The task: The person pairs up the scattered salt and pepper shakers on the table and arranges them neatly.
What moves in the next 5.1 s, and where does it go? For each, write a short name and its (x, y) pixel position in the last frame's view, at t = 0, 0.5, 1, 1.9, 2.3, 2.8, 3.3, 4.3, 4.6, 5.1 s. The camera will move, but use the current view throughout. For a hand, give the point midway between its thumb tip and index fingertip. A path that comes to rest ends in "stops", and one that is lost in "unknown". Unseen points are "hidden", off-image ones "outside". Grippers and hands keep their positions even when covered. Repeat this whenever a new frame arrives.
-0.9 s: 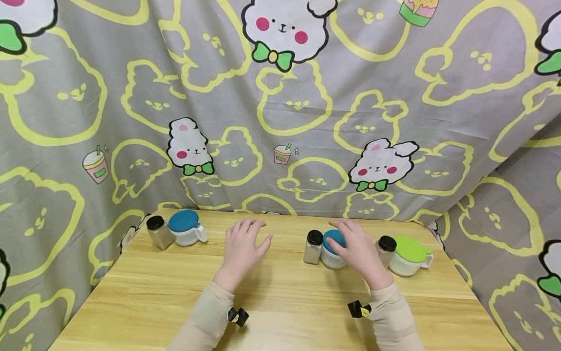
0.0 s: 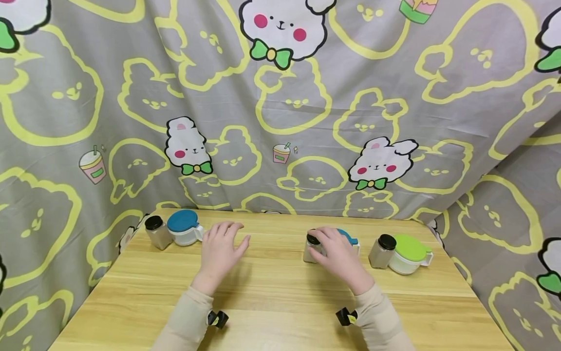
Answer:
left hand: (245, 233) (233, 233) (214, 229) (185, 226) (172, 226) (160, 228) (151, 231) stops
right hand: (309, 242) (295, 252) (285, 258) (263, 257) (250, 255) (237, 253) (225, 252) (209, 250) (205, 244) (199, 238)

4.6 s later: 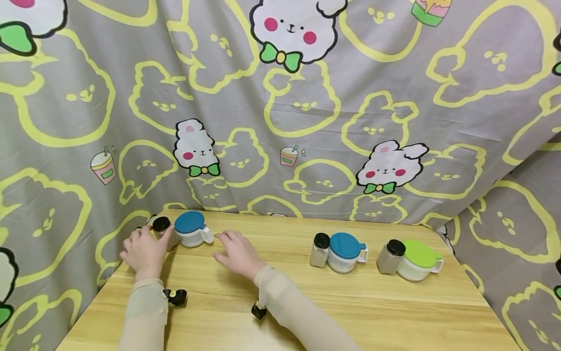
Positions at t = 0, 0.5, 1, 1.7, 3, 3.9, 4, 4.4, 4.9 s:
right hand: (212, 246) (206, 240) (203, 239) (197, 236) (201, 231) stops

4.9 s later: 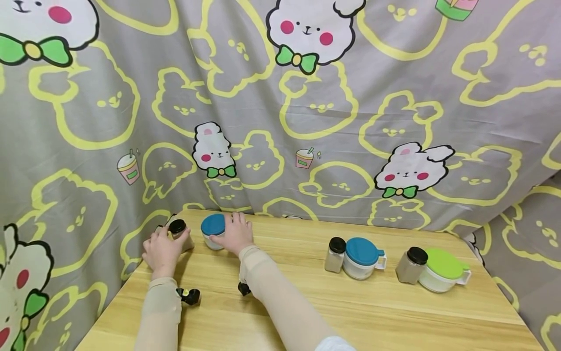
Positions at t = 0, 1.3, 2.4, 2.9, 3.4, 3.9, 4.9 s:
glass shaker with black cap: (181, 236) (182, 237) (194, 236) (201, 236) (207, 236) (213, 237) (227, 238)
white seasoning pot with blue lid: (216, 231) (220, 233) (233, 235) (239, 236) (244, 237) (250, 237) (260, 241)
left hand: (176, 229) (176, 229) (190, 229) (197, 229) (203, 229) (209, 229) (224, 231)
right hand: (215, 228) (217, 226) (231, 227) (237, 228) (243, 229) (248, 231) (259, 234)

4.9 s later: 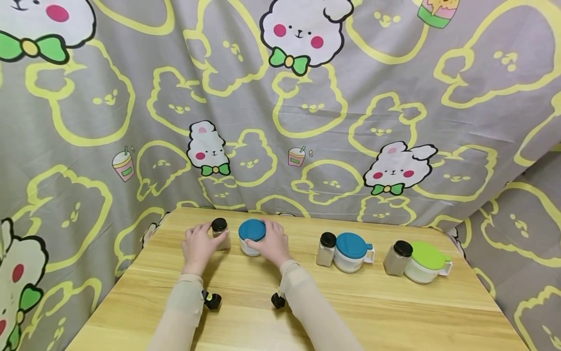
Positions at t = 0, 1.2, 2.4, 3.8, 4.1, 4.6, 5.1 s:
glass shaker with black cap: (221, 234) (235, 238) (245, 241) (255, 242) (257, 242) stops
white seasoning pot with blue lid: (253, 237) (262, 241) (268, 244) (278, 246) (279, 246) stops
left hand: (219, 227) (233, 233) (244, 236) (255, 236) (257, 236) stops
right hand: (253, 231) (263, 236) (268, 239) (279, 239) (281, 240) stops

